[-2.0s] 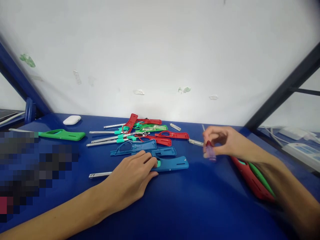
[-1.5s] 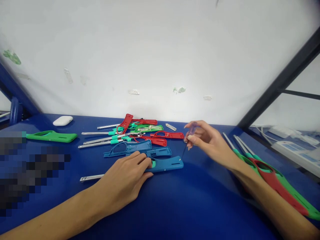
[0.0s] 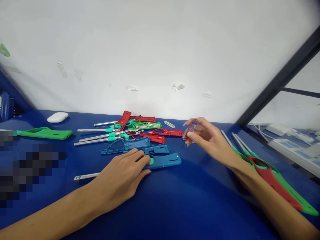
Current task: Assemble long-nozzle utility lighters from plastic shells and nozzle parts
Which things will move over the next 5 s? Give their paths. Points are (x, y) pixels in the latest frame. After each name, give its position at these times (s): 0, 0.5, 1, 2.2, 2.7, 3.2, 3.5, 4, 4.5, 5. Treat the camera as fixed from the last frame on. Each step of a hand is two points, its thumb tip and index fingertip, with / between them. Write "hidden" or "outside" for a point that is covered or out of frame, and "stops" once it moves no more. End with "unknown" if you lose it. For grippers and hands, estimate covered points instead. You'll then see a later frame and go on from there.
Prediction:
purple-handled screwdriver: (187, 136) (186, 136) (187, 137) (186, 138) (188, 139) (186, 137) (187, 139) (186, 137) (187, 137) (195, 128)
right hand: (187, 133)/(185, 127) (187, 136)/(183, 121) (191, 131)/(188, 122) (189, 131)/(185, 124) (187, 134)/(187, 127) (189, 131)/(183, 124) (187, 134)/(183, 125) (191, 131)/(184, 121) (189, 133)/(182, 123) (195, 123)/(197, 121)

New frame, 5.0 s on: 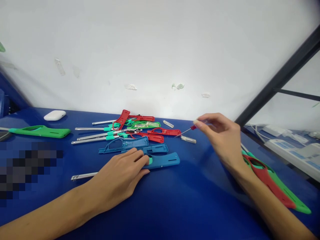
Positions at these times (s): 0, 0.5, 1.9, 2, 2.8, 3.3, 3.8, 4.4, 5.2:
blue long-nozzle lighter: (154, 162) (161, 165) (219, 162) stops
purple-handled screwdriver: (194, 127) (180, 145) hidden hidden (180, 147) stops
red lighter shell half: (153, 138) (153, 138) (153, 138) (151, 137) (167, 129) (151, 168) (152, 175) (152, 175) (151, 181)
blue lighter shell half: (154, 149) (154, 149) (154, 149) (154, 149) (150, 155) (147, 157) stops
metal nozzle with green collar and wires: (109, 135) (109, 135) (109, 135) (109, 135) (109, 135) (109, 135) (118, 134) (117, 132) (109, 139)
left hand: (147, 168)/(146, 170) (148, 169)/(154, 169) (141, 172)/(158, 165) (140, 172)/(158, 166) (143, 169)/(156, 169) (124, 131)/(127, 131) (124, 138)/(123, 129) (124, 134)/(122, 125) (122, 136)/(122, 139)
right hand: (194, 123)/(196, 121) (174, 145)/(172, 141) (162, 137)/(161, 130) (155, 140)/(154, 132) (175, 132)/(175, 127) (166, 169)/(165, 163) (158, 151)/(158, 148) (158, 149)/(158, 149) (149, 195)/(157, 180)

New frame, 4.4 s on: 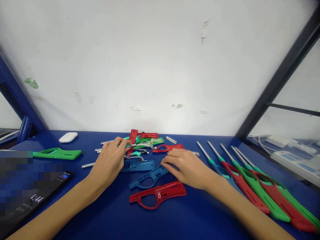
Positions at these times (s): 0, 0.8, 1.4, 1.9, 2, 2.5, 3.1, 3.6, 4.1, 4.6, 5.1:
red lighter shell half: (159, 195) (159, 202) (162, 208) (161, 208) (161, 208) (163, 208) (163, 208) (161, 194) (161, 202) (164, 207) (164, 207)
metal nozzle with green collar and wires: (125, 151) (122, 160) (112, 214) (114, 209) (112, 209) (119, 208) (120, 207) (106, 199) (110, 200) (119, 214) (119, 213)
left hand: (131, 153)/(129, 144) (133, 157)/(132, 159) (126, 210)/(129, 203) (125, 207)/(130, 199) (123, 207)/(126, 200) (130, 207)/(139, 205) (129, 211)/(138, 204) (110, 200)/(116, 193) (116, 201)/(122, 194) (128, 213)/(138, 204) (129, 211)/(137, 212)
right hand: (164, 167)/(164, 167) (159, 218)/(165, 200) (162, 222)/(163, 205) (162, 221)/(161, 206) (162, 222)/(162, 206) (162, 222)/(163, 207) (162, 220)/(161, 206) (168, 205)/(151, 182) (166, 209)/(161, 207) (167, 217)/(166, 206) (166, 218)/(158, 202)

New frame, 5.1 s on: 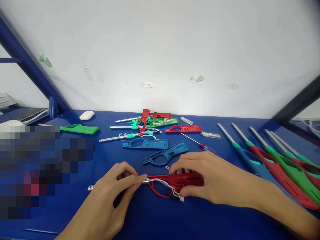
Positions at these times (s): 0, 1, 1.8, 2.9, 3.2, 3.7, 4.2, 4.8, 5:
metal nozzle with green collar and wires: (131, 183) (131, 185) (130, 185) (119, 193) (115, 196) (126, 188) (128, 185) (130, 180) (131, 179)
left hand: (141, 182)/(149, 184) (142, 181)/(149, 183) (139, 183)/(147, 179) (134, 189)/(135, 184) (127, 191)/(127, 202) (132, 196)/(139, 177) (142, 184)/(145, 183) (139, 182)/(145, 186) (139, 179)/(145, 185)

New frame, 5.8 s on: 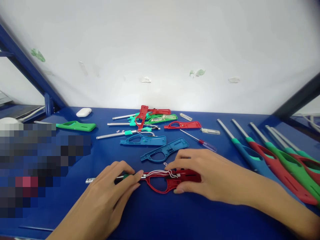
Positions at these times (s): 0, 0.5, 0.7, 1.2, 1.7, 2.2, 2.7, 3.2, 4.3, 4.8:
left hand: (138, 183)/(144, 179) (136, 181)/(144, 179) (136, 181)/(144, 178) (138, 183)/(144, 177) (138, 183)/(144, 177) (139, 182)/(145, 177) (136, 180)/(145, 173) (134, 182)/(143, 172) (133, 180)/(142, 169) unknown
right hand: (174, 193)/(167, 175) (173, 181)/(174, 179) (172, 178)/(175, 178) (176, 170)/(176, 177) (178, 173)/(174, 180) (176, 183)/(178, 187) (174, 142)/(172, 144) (142, 132)/(141, 125) (160, 114)/(159, 109) (155, 181)/(149, 158)

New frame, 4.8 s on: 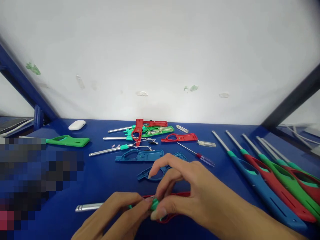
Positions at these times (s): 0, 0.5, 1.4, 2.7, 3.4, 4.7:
red lighter shell half: (173, 203) (174, 207) (171, 218) (171, 218) (170, 218) (172, 214)
mint green plastic trigger: (154, 204) (157, 206) (161, 213) (160, 214) (158, 215) (157, 213)
right hand: (154, 208)/(148, 182) (179, 211)/(183, 210) (178, 212)/(178, 216) (177, 212)/(176, 218) (178, 216)/(175, 215) (178, 209)/(178, 213)

